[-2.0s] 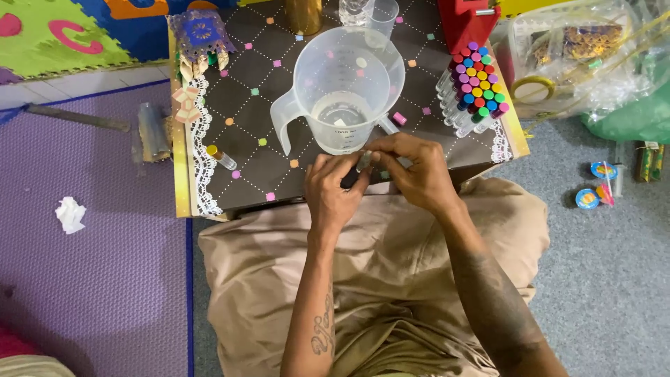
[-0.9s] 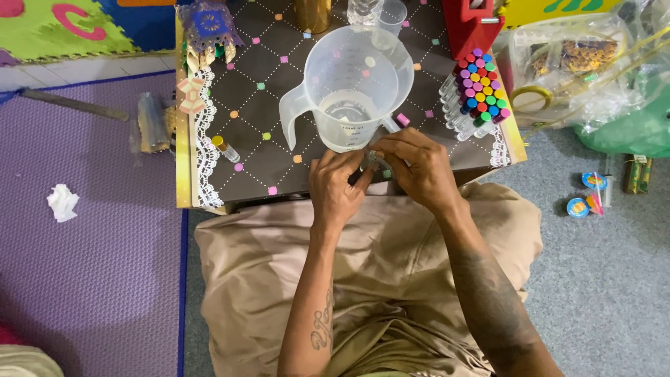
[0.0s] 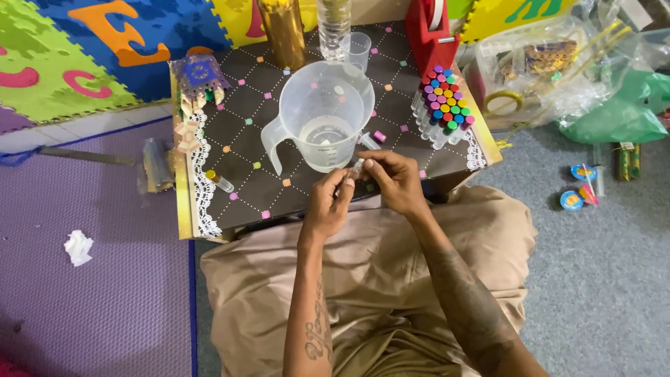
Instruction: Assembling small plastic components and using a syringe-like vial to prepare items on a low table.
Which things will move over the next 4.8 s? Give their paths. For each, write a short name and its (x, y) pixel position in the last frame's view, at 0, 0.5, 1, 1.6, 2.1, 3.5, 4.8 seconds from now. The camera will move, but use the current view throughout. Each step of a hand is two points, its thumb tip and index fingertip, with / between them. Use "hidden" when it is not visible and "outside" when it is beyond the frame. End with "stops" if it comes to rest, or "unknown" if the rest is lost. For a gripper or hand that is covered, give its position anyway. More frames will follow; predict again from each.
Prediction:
left hand: (351, 178)/(361, 177) (354, 180)/(364, 181) (355, 183)/(361, 174) (355, 179)/(362, 171) (347, 187)/(351, 163) (363, 193)/(355, 156) (363, 184)/(368, 176)
right hand: (366, 163)/(359, 154) (359, 166)/(355, 163) (359, 168)/(356, 164) (368, 159)/(360, 143) (347, 204)/(354, 159) (353, 195)/(352, 165) (360, 172)/(357, 173)

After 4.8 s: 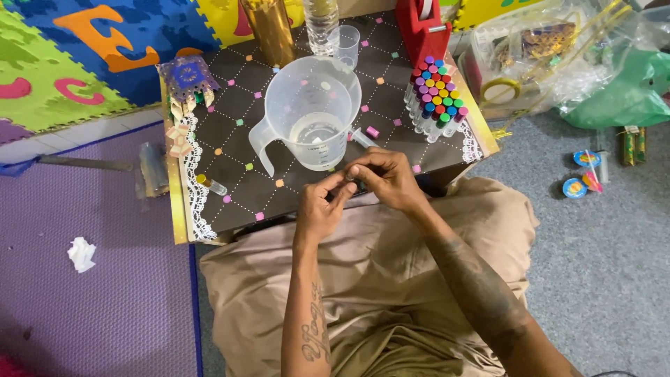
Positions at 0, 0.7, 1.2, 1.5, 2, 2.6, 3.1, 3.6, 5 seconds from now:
small clear roller vial: (351, 178) (347, 174) (343, 172) (330, 172) (335, 169) (341, 170) stops
pink vial cap: (373, 132) (373, 132) (373, 132) (373, 132) (374, 129) (353, 153) (344, 164) stops
left hand: (353, 180)/(358, 172) (348, 180)/(357, 176) (353, 174)/(353, 169) (333, 175)/(345, 169) (336, 179)/(347, 178) (340, 183)/(350, 181) stops
right hand: (350, 168)/(347, 170) (348, 167)/(341, 166) (338, 164)/(342, 164) (375, 133)/(374, 124) (378, 133)/(376, 125) (357, 157)/(357, 145) (347, 166)/(339, 150) (342, 176)/(351, 162) (356, 170)/(348, 151)

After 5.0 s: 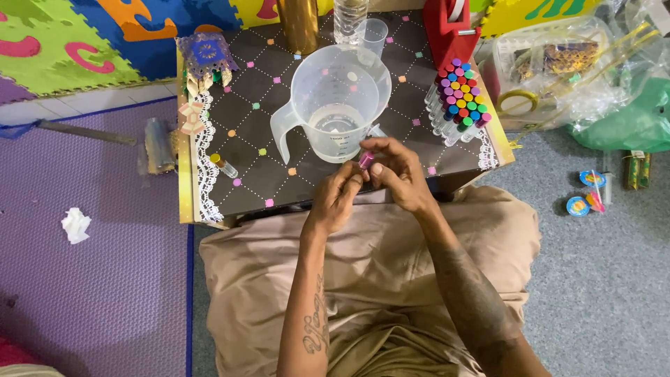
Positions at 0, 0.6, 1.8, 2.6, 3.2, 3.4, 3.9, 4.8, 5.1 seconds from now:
small clear roller vial: (360, 170) (359, 172) (222, 188) (220, 188) (239, 184) stops
pink vial cap: (365, 160) (363, 163) (207, 185) (204, 184) (227, 176) stops
green vial cap: (468, 121) (468, 121) (468, 121) (468, 121) (468, 121) (468, 121) (468, 121) (390, 155) (379, 162)
left hand: (358, 176)/(366, 180) (360, 173)/(369, 168) (341, 240)/(336, 232) (339, 234)/(340, 236) (343, 223)/(347, 245) (354, 218)/(361, 224) (360, 193)/(354, 174) (389, 170)/(383, 158) (372, 165)/(374, 163)
right hand: (374, 166)/(366, 146) (361, 169)/(359, 159) (221, 189)/(221, 176) (219, 194)/(222, 175) (412, 185)/(411, 201) (454, 173)/(450, 167) (464, 151)/(479, 129) (395, 157)/(396, 146) (384, 152)/(385, 169)

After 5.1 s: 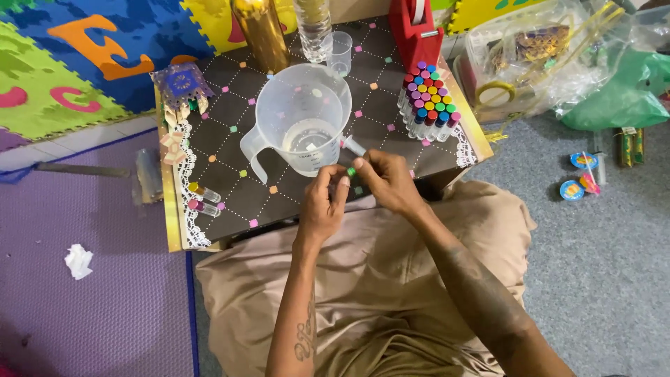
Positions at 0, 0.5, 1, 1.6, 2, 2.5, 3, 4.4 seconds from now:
green vial cap: (351, 172) (350, 176) (353, 174) (349, 175) (351, 174) (351, 173) (353, 172) (358, 152)
clear plastic syringe: (357, 148) (357, 148) (371, 144) (371, 134) stops
right hand: (356, 161)/(360, 177) (355, 173)/(358, 183) (374, 158)/(382, 150) (353, 167)/(360, 182) (356, 183)/(353, 173) (355, 182)/(351, 168) (353, 181)/(349, 164) (353, 183)/(350, 176)

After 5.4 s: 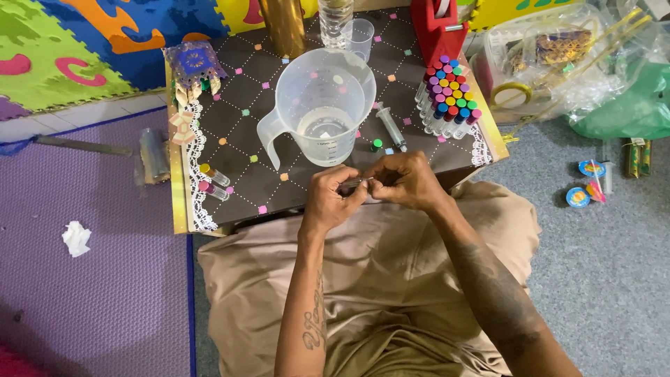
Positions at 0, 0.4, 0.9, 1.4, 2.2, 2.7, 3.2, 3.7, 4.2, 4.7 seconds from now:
left hand: (367, 182)/(361, 184) (368, 181)/(360, 185) (364, 177)/(363, 168) (359, 177)/(356, 179) (358, 185)/(358, 178) (360, 181)/(357, 178) (362, 178)/(356, 179) (361, 180)/(359, 171) (359, 178)/(356, 177) (364, 178)/(356, 179)
right hand: (365, 181)/(365, 178) (362, 179)/(361, 174) (364, 173)/(364, 174) (360, 177)/(359, 172) (362, 173)/(356, 167) (363, 172)/(359, 169) (364, 168)/(359, 172) (362, 173)/(359, 171) (361, 176)/(358, 170) (365, 172)/(361, 172)

